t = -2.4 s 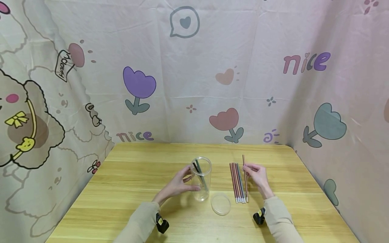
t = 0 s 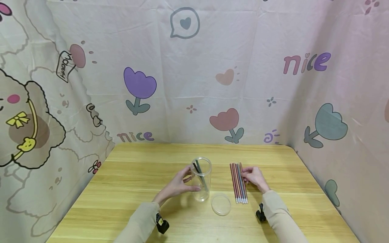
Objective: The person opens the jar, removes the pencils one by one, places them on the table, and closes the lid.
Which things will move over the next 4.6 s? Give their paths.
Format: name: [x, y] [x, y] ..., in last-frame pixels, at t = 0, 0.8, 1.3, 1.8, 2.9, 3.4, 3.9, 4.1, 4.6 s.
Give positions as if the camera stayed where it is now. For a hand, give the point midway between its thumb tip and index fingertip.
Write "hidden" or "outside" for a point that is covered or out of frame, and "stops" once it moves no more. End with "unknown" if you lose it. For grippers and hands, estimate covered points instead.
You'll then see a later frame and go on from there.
right hand: [237, 176] [237, 173] [231, 163] [222, 157] [201, 160] [195, 163] [192, 164] stops

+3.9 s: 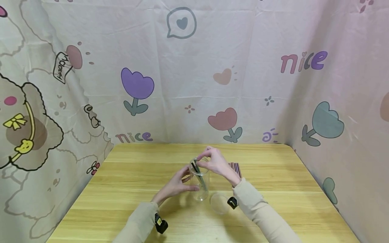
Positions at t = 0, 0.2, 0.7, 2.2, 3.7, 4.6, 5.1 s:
light teal pencil: [201, 175] [201, 176] [200, 176] [200, 165] [221, 157] [242, 158] [250, 170]
right hand: [190, 164] [189, 165] [188, 164] [201, 151] [226, 146] [251, 149] [251, 155]

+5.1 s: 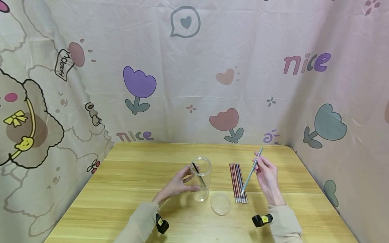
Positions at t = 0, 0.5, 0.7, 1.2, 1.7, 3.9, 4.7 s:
light teal pencil: [252, 171] [254, 177] [254, 179] [252, 181] [252, 181] [245, 183] [246, 184]
right hand: [253, 156] [251, 162] [250, 165] [247, 165] [245, 169] [240, 175] unknown

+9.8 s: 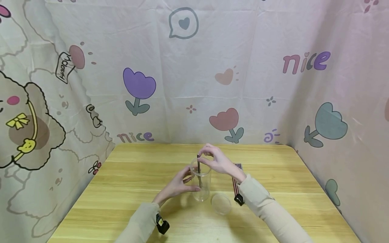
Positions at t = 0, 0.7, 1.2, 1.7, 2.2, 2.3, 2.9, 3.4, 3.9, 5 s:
dark navy pencil: [199, 172] [202, 166] [208, 160] [218, 155] [228, 150] [230, 149] [243, 148] [248, 158] [249, 163] [249, 171]
right hand: [192, 160] [201, 154] [210, 148] [225, 140] [234, 139] [236, 139] [247, 138] [243, 142] [243, 149] [243, 158]

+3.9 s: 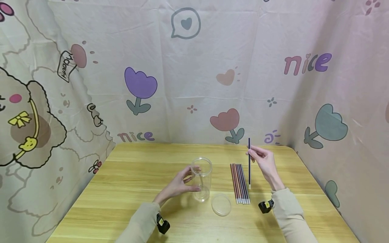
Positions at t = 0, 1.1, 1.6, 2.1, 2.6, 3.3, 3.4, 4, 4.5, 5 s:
dark navy pencil: [250, 163] [249, 172] [249, 175] [250, 179] [249, 180] [248, 182] stops
right hand: [244, 149] [244, 158] [243, 162] [243, 166] [242, 168] [241, 171] stops

